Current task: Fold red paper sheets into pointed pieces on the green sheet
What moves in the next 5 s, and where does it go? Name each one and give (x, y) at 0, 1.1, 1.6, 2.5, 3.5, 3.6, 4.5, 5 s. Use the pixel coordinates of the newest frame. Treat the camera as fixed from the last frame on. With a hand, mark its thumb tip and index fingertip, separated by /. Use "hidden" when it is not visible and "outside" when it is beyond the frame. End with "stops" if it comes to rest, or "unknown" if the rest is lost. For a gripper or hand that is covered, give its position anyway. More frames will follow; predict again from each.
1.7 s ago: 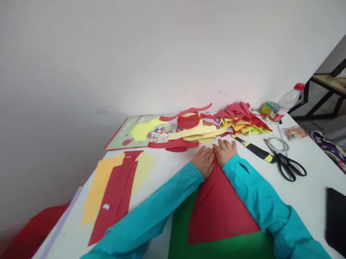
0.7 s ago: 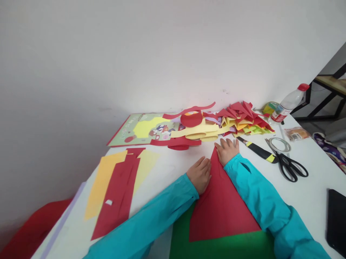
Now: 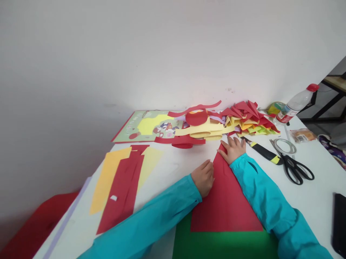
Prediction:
red paper sheet folded to a point: (224, 198) (224, 198) (228, 215) (223, 215) (219, 220) (220, 220) (221, 226) (218, 219)
left hand: (216, 175)/(215, 170) (211, 174)/(211, 171) (227, 161)/(224, 152) (230, 153)/(227, 158) (231, 154)/(227, 157) (231, 154)/(227, 158) (232, 153)/(226, 157) (227, 146)/(223, 149)
right hand: (219, 149)/(222, 140) (219, 149)/(222, 139) (224, 144)/(226, 139) (227, 143)/(234, 153) (226, 145)/(235, 153) (225, 146)/(235, 154) (227, 144)/(236, 155) (224, 146)/(230, 155)

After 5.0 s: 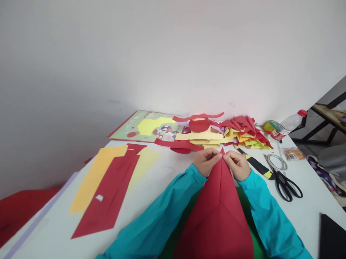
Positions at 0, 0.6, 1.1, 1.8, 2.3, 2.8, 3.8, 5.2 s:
red paper sheet folded to a point: (218, 217) (219, 220) (210, 223) (209, 220) (212, 221) (216, 214) (223, 201) (222, 181)
left hand: (226, 155)/(221, 158) (222, 155)/(221, 157) (220, 154)/(219, 156) (223, 159)/(221, 162) (225, 160)/(222, 164) (225, 163)/(221, 167) (224, 165)/(220, 167) (193, 172)/(192, 174)
right hand: (223, 155)/(227, 164) (219, 159)/(226, 167) (214, 166)/(223, 172) (223, 154)/(226, 161) (225, 153)/(227, 159) (232, 148)/(233, 153) (234, 148)/(234, 150) (247, 141)/(247, 142)

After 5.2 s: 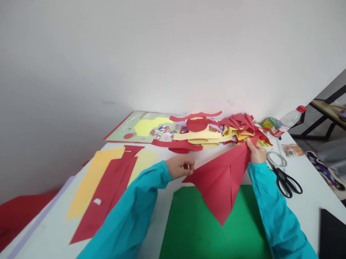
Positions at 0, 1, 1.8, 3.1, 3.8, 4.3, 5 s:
red paper sheet folded to a point: (222, 180) (214, 222) (211, 224) (215, 226) (213, 225) (212, 225) (203, 216)
left hand: (192, 171)/(191, 174) (215, 156)/(211, 160) (212, 157)/(210, 161) (215, 161)/(215, 159) (214, 159)/(213, 158) (216, 159)/(213, 161) (201, 146)/(201, 148)
right hand: (246, 139)/(246, 139) (211, 162)/(210, 171) (210, 161)/(211, 168) (213, 158)/(213, 166) (211, 162)/(209, 166) (210, 163)/(209, 168) (210, 168)/(212, 174)

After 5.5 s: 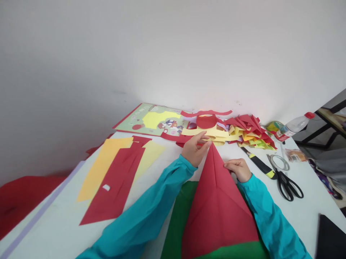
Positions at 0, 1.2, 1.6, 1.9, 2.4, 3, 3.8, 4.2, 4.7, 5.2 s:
left hand: (210, 141)/(210, 134) (218, 165)/(220, 158) stops
right hand: (224, 165)/(222, 171) (232, 185)/(234, 191) (246, 209)/(245, 214) (250, 219)/(250, 226) (253, 221)/(254, 229) (241, 212)/(242, 215) (218, 158)/(214, 151) stops

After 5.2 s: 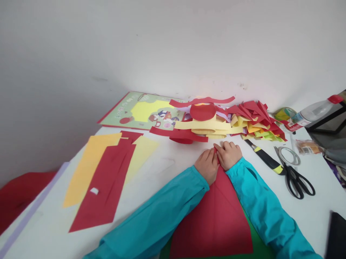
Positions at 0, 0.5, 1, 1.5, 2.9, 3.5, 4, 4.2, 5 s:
left hand: (219, 162)/(218, 154) (212, 162)/(216, 157) (213, 160)/(216, 152) (213, 160)/(217, 151) (206, 176)/(209, 173) (197, 199)/(202, 191) (189, 211)/(200, 191) (187, 215)/(200, 190) (218, 181)/(221, 163)

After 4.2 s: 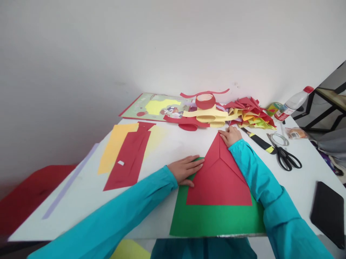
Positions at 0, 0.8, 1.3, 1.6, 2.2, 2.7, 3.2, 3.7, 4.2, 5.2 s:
red paper sheet folded to a point: (220, 178) (220, 178) (220, 178) (220, 178) (223, 181) (234, 139) (219, 176) (218, 165) (215, 152) (214, 155)
left hand: (194, 186)/(204, 166) (219, 160)/(220, 146) (219, 162)/(221, 148) (214, 149)/(214, 141) (216, 158)/(212, 147) (221, 119)/(219, 119) (209, 183)/(211, 181) (208, 181)/(214, 177) (207, 158)/(210, 163) (205, 161)/(212, 160)
right hand: (221, 135)/(219, 130) (220, 135)/(219, 130) (221, 132)/(220, 129) (224, 131)/(224, 130) (223, 156)/(231, 149) (248, 126)/(250, 122) (229, 187)/(221, 179) (230, 187)/(222, 177) (225, 157)/(232, 170) (224, 157)/(221, 153)

